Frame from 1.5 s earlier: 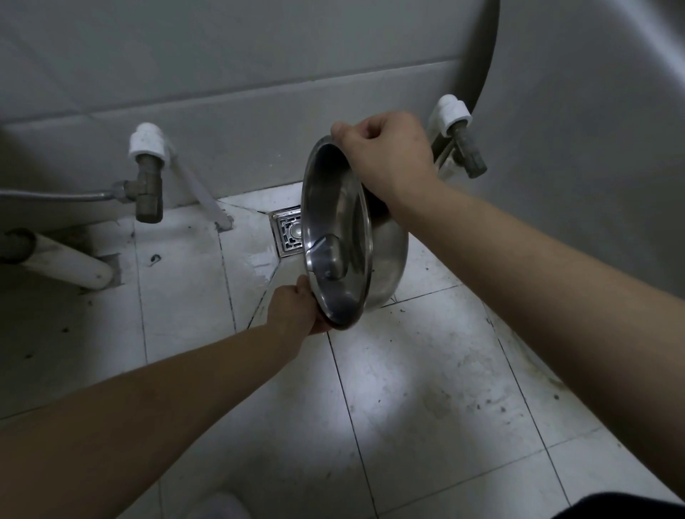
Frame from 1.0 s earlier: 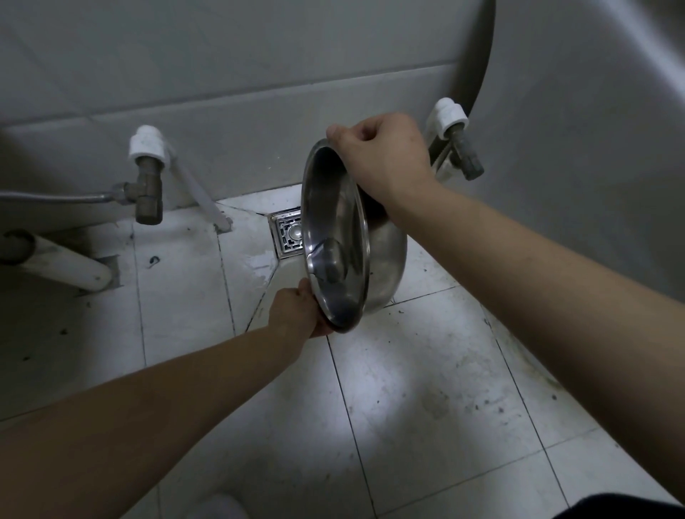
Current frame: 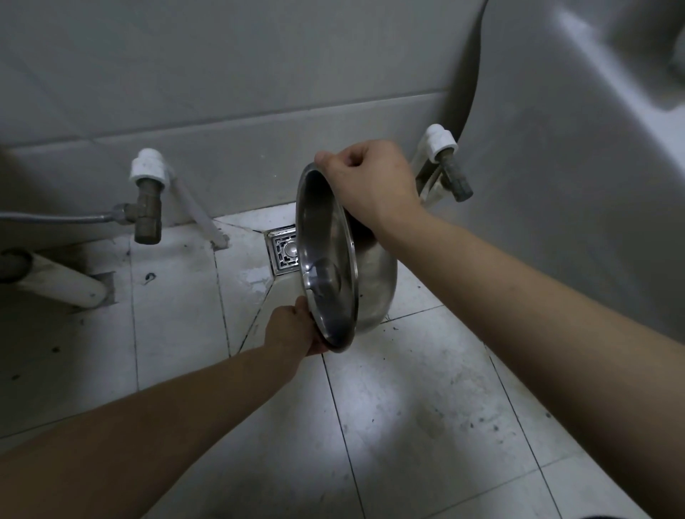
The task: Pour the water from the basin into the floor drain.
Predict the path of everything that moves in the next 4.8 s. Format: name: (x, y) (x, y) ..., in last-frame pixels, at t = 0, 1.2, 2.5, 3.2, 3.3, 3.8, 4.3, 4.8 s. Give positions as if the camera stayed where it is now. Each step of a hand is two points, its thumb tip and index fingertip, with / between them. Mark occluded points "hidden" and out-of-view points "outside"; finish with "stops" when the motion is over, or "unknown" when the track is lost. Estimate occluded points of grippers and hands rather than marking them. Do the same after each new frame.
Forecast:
left hand: (302, 298)/(318, 320) (303, 300)/(322, 320) (303, 293)/(321, 312) (306, 295)/(311, 317) (303, 296)/(309, 318) (296, 301)/(302, 315) (282, 304)/(289, 316) (269, 297)/(281, 305)
right hand: (319, 148)/(330, 181) (295, 151)/(316, 182) (290, 149)/(311, 180) (329, 156)/(333, 175) (338, 158)/(340, 174) (370, 167)/(368, 182) (383, 182)/(382, 197) (397, 179)/(391, 198)

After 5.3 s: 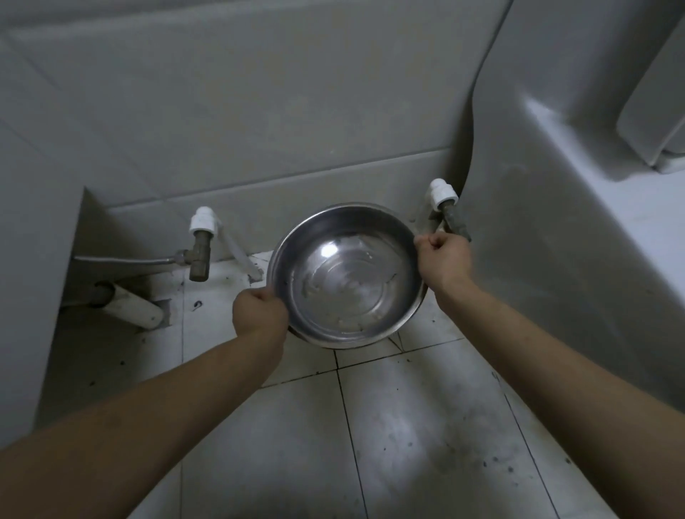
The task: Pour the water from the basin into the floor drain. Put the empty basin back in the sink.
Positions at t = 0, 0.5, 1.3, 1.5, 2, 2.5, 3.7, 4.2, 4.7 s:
stainless steel basin: (347, 275) (339, 255) (350, 193) (364, 111) hidden hidden hidden hidden hidden
left hand: (268, 295)/(272, 297) (251, 253)/(256, 262) (211, 166)/(221, 173) (149, 51)/(147, 48) unknown
right hand: (418, 235)/(422, 252) (420, 229)/(419, 246) (486, 177)/(466, 200) (574, 111)/(546, 146) unknown

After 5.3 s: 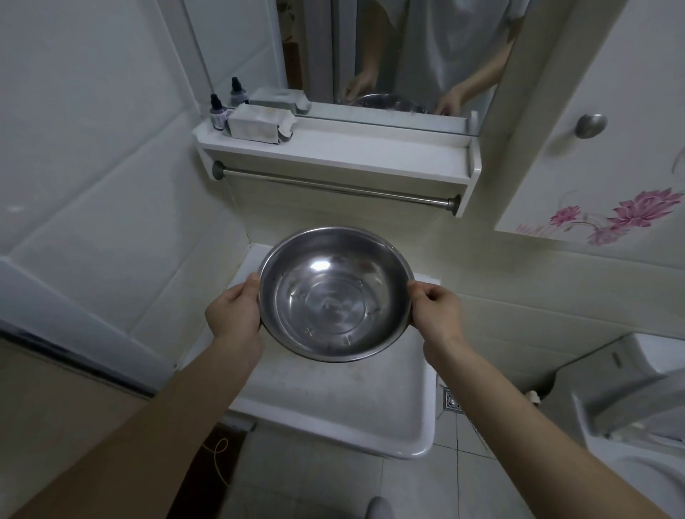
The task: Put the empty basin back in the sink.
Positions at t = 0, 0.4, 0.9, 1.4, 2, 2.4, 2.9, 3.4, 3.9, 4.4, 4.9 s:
stainless steel basin: (335, 293) (332, 285) (300, 276) (277, 289) (281, 334) (289, 343) (296, 341) (300, 337) (306, 338) (310, 341) (313, 342)
left hand: (258, 273)/(263, 280) (255, 270)/(258, 277) (230, 254)/(233, 261) (216, 263)/(221, 265) (227, 310)/(233, 311) (235, 320)/(240, 320) (243, 320)/(249, 325) (251, 317)/(254, 318) (258, 319)/(261, 319) (263, 326)/(267, 329) (268, 330)/(271, 333)
right hand: (412, 283)/(402, 293) (405, 271)/(398, 277) (376, 271)/(366, 279) (349, 297)/(338, 311) (346, 342)/(331, 354) (350, 353)/(337, 361) (354, 349)/(343, 354) (357, 347)/(348, 351) (360, 349)/(352, 350) stops

